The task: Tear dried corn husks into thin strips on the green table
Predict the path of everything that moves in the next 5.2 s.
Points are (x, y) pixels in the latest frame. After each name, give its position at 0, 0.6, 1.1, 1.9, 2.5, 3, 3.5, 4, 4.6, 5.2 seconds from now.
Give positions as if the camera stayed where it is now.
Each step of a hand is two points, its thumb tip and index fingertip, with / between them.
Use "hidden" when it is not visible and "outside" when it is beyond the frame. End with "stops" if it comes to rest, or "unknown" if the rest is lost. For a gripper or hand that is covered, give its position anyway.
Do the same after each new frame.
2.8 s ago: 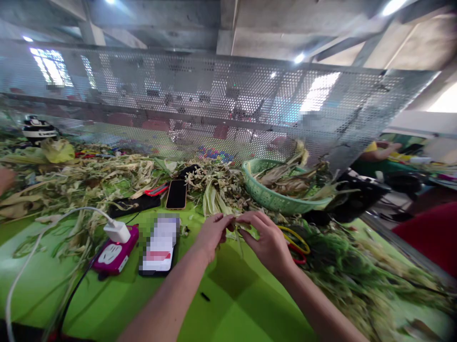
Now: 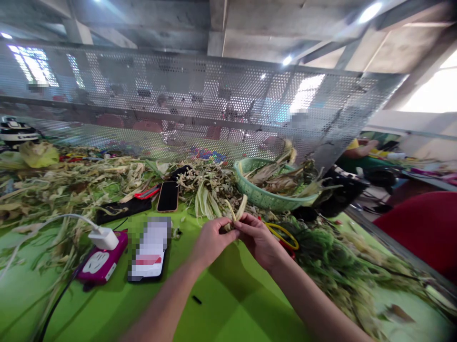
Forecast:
pale corn husk strips being worked: (236, 218) (236, 217) (232, 222) (229, 227) (228, 227) (227, 227) (228, 227) (230, 224) (217, 218) (214, 214)
left hand: (240, 232)/(242, 232) (236, 226)/(231, 229) (235, 230)/(229, 235) (234, 235)/(233, 237) (235, 240)/(229, 242) (235, 239)/(232, 240) (236, 237)/(233, 238) (237, 236)/(231, 238) (218, 208)/(216, 210) (221, 212)/(220, 210)
right hand: (236, 224)/(237, 220) (246, 214)/(242, 214) (237, 222)/(235, 227) (233, 228)/(230, 228) (233, 231)/(234, 236) (235, 229)/(232, 230) (237, 228)/(226, 221) (240, 223)/(235, 219) (229, 228)/(229, 228) (219, 228)/(219, 230)

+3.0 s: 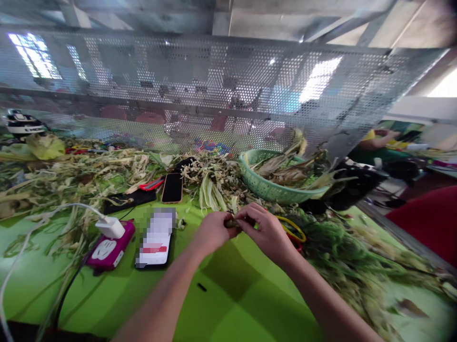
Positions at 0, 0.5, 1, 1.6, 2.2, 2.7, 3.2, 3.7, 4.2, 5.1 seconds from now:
pale corn husk strips being worked: (233, 219) (234, 218) (236, 215) (222, 210) (220, 206) (219, 211) (223, 216) (227, 219) (234, 212) (230, 230)
left hand: (240, 230)/(237, 231) (242, 228)/(238, 230) (243, 227)/(237, 229) (224, 200)/(221, 202) (227, 203)/(225, 202) (222, 200)/(221, 203) (227, 202)/(221, 208) (228, 204)/(224, 214) (241, 215)/(240, 219) (241, 232)/(239, 232)
right hand: (241, 220)/(238, 222) (243, 219)/(232, 213) (246, 215)/(242, 211) (235, 220)/(234, 219) (225, 219)/(225, 221) (230, 222)/(233, 226) (233, 217)/(235, 221) (248, 207)/(251, 217) (243, 212)/(243, 215) (234, 223)/(232, 222)

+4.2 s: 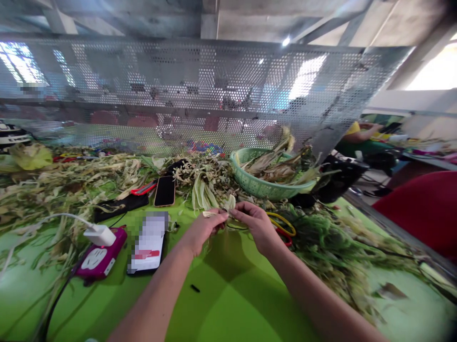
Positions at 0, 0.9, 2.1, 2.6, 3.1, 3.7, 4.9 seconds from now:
pale corn husk strips being worked: (224, 211) (221, 229) (223, 212) hidden hidden (223, 218) (233, 223)
left hand: (230, 214)/(230, 217) (231, 230)/(230, 230) (226, 209)/(226, 216) unknown
right hand: (232, 210)/(233, 214) (225, 222)/(222, 221) (229, 210)/(233, 214) (165, 250)/(154, 255) (166, 245)/(161, 247) (233, 211)/(231, 212) (240, 210)/(245, 214)

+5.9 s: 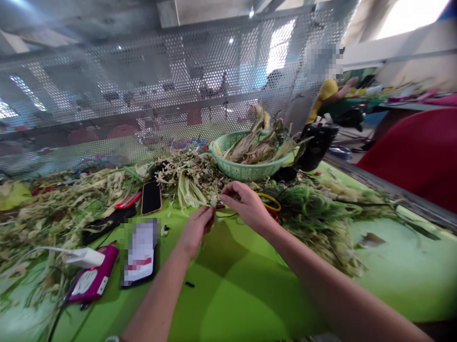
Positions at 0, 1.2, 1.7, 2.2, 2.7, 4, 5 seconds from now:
left hand: (218, 211)/(219, 214) (214, 206)/(214, 210) (215, 209)/(217, 208) (207, 203)/(207, 206) (203, 202)/(201, 205) (218, 212)/(218, 213) (212, 209)/(210, 212)
right hand: (221, 198)/(221, 199) (218, 200)/(223, 203) (222, 198)/(225, 196) (212, 214)/(219, 220) (211, 216)/(217, 221) (217, 201)/(216, 202) (219, 199)/(218, 198)

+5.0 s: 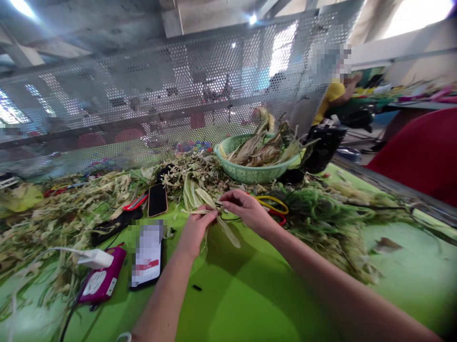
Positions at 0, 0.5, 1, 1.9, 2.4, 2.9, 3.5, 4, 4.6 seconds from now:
pale corn husk strips being worked: (216, 213) (210, 207) (209, 226) (212, 214) (216, 209) (215, 210) (217, 204) stops
left hand: (219, 212)/(217, 215) (209, 205)/(208, 208) unknown
right hand: (225, 202)/(224, 201) (216, 221)/(220, 224) (214, 220)/(206, 222) (213, 230)/(217, 226) (224, 210)/(218, 210) (225, 213)/(215, 211) (223, 206)/(229, 212) (221, 209)/(226, 205) (218, 210)/(218, 210)

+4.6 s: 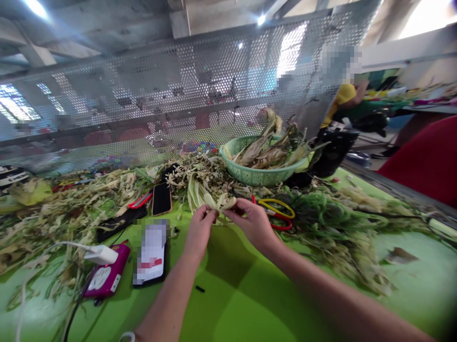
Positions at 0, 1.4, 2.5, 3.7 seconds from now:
pale corn husk strips being worked: (219, 205) (225, 206) (220, 215) (219, 220)
left hand: (217, 211)/(217, 215) (226, 217)/(225, 216) (227, 220)/(227, 222) (229, 228)/(227, 227)
right hand: (223, 211)/(223, 212) (233, 202)/(234, 204) (224, 215)/(225, 217) (229, 219)/(225, 222)

